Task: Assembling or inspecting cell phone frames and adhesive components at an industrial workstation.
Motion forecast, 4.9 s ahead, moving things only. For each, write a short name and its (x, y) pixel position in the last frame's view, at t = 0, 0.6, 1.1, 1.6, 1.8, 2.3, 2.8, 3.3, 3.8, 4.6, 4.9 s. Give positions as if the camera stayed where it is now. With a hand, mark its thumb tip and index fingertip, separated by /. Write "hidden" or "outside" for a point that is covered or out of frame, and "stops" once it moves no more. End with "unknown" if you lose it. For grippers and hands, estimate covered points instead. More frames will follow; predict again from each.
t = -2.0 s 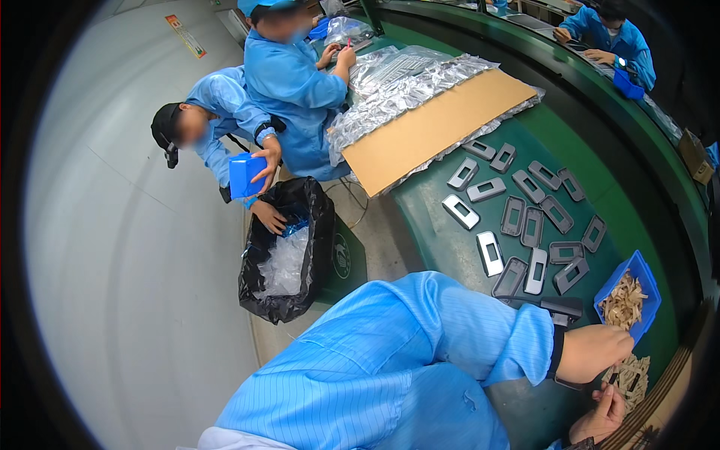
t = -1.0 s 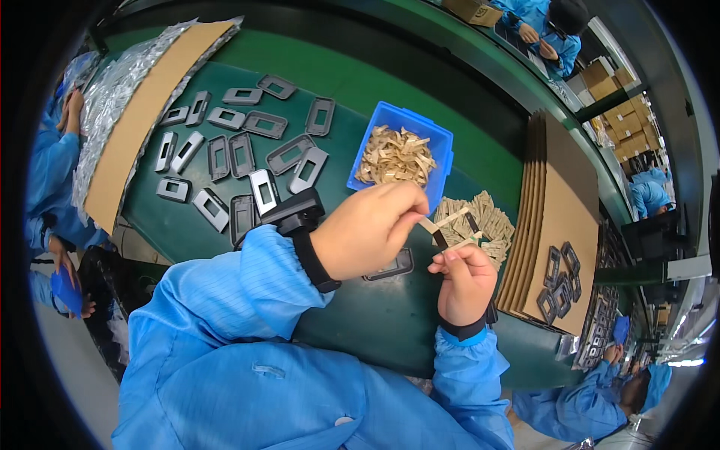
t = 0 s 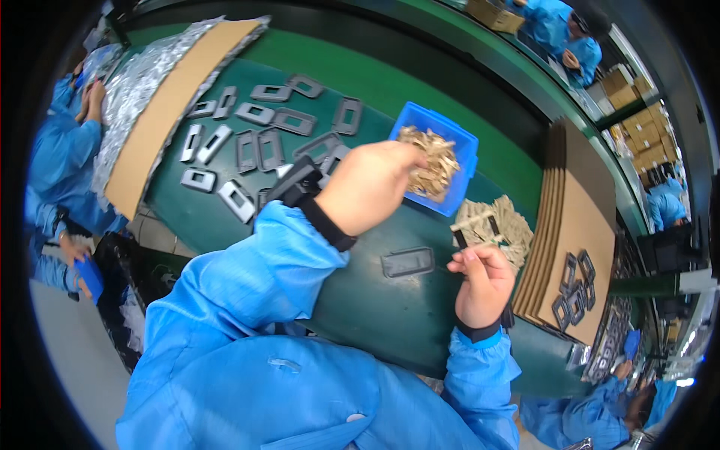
tan and black adhesive frame: (476, 231) (492, 222) (496, 222) (496, 222) (494, 223) (497, 221) (497, 225) (490, 232) stops
left hand: (404, 166)/(420, 160) (445, 204)/(450, 195) (453, 206)/(450, 197) (458, 201)/(448, 195) (461, 203)/(447, 196) (454, 201)/(449, 197) (462, 229)/(466, 221) (464, 245)/(466, 239) (460, 242)/(463, 234) (460, 234)/(465, 229) (459, 231)/(465, 227)
right hand: (468, 253)/(467, 253) (484, 245)/(479, 240) (484, 251)/(485, 239) (483, 250)/(486, 237) (486, 257)/(484, 239) (485, 248)/(485, 238) (490, 240)/(469, 222) (482, 280)/(464, 242) (490, 255)/(476, 246) (495, 246)/(490, 231) (493, 245)/(493, 233)

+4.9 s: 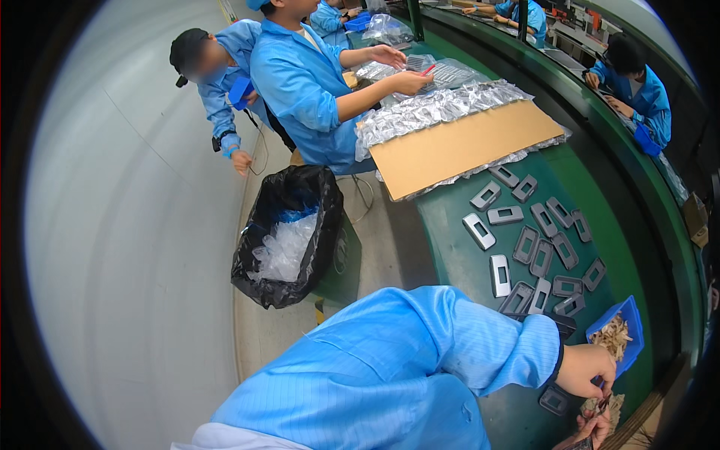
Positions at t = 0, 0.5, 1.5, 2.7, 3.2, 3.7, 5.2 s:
left hand: (595, 395)/(599, 395) (605, 387)/(612, 382) (522, 396)/(529, 395) (519, 408)/(528, 405) (519, 411)/(525, 409) (508, 411)/(516, 410) (263, 276)/(267, 282)
right hand: (593, 419)/(599, 411) (602, 422)/(607, 410) (588, 424)/(592, 420) (581, 430)/(585, 431) (580, 436)/(581, 440) (577, 440)/(578, 444) unknown

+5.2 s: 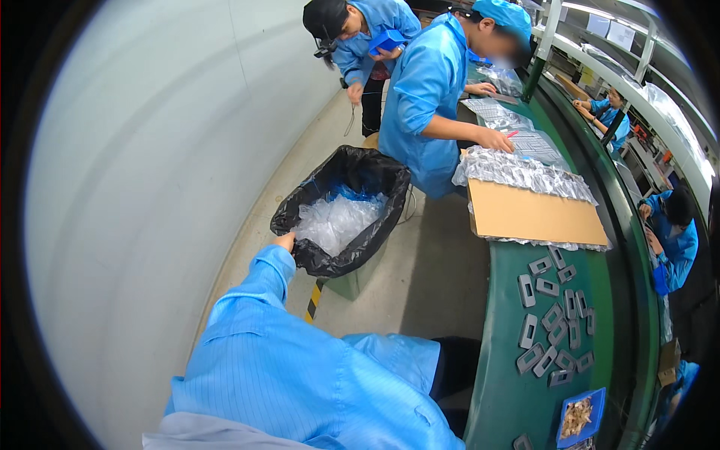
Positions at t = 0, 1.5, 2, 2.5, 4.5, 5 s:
green trash bin with black liner: (341, 214) (320, 220) stops
left hand: (293, 233)/(292, 240) (437, 227)/(436, 220) (417, 174)/(409, 169) (400, 172)/(397, 171) (423, 89)/(416, 89) (425, 85)/(422, 89)

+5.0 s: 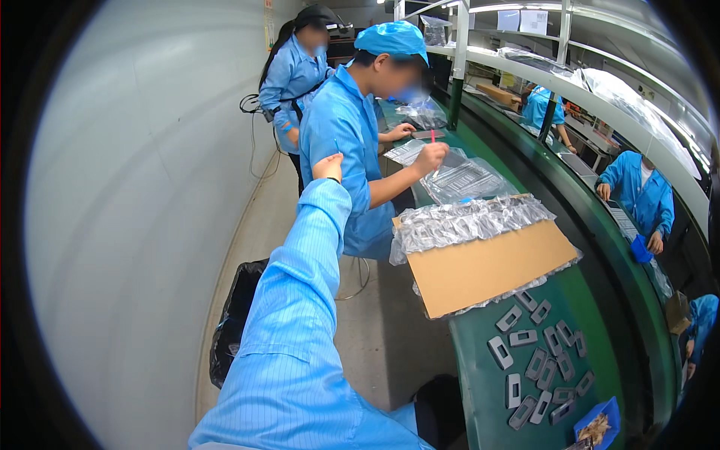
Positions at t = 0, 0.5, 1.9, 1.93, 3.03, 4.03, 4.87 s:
left hand: (340, 152)/(339, 157) (342, 143)/(341, 156) (260, 308)/(253, 304) (260, 307)/(254, 303) (266, 285)/(263, 305) (276, 284)/(284, 294) (273, 296)/(279, 291)

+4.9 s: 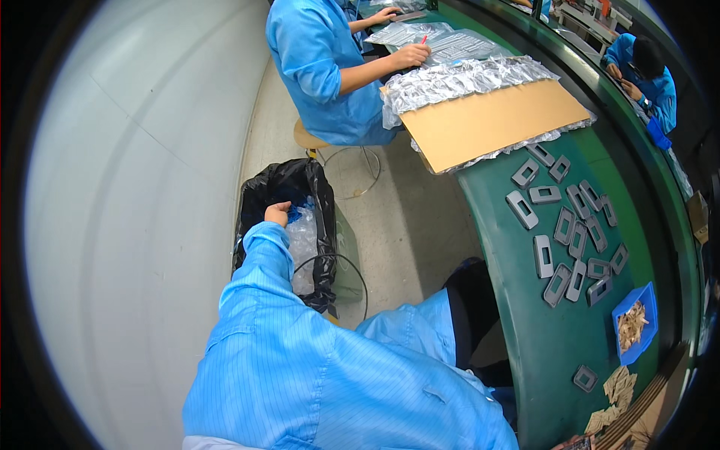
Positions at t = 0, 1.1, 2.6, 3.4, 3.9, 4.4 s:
bunch of clear plastic wrappers: (302, 247) (302, 247) (286, 258) (284, 254) (295, 249) (310, 244)
left hand: (283, 207)/(288, 201) (272, 198)/(280, 201) (295, 275)/(279, 234) (254, 246)/(236, 230) (256, 253)/(248, 239) (309, 261)/(305, 253)

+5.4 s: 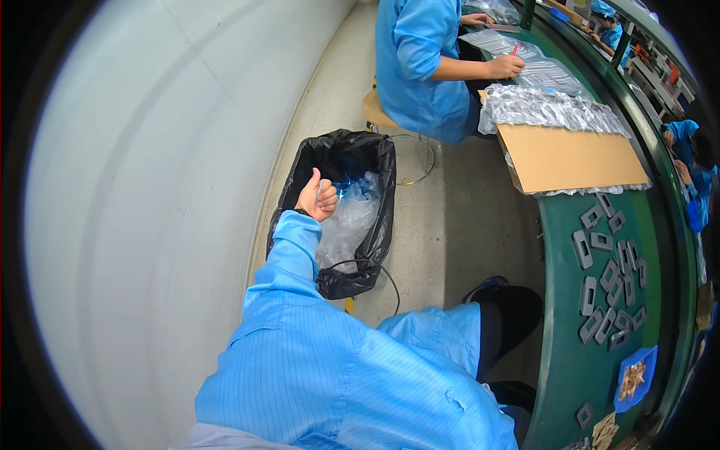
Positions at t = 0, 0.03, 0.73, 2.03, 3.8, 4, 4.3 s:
bunch of clear plastic wrappers: (347, 226) (347, 226) (355, 219) (354, 226) (363, 230) stops
left hand: (321, 170)/(323, 191) (318, 169)/(317, 193) (357, 216)/(354, 185) (354, 206)/(346, 197) (363, 175)/(366, 181) (332, 158)/(345, 157) (287, 121)/(300, 107)

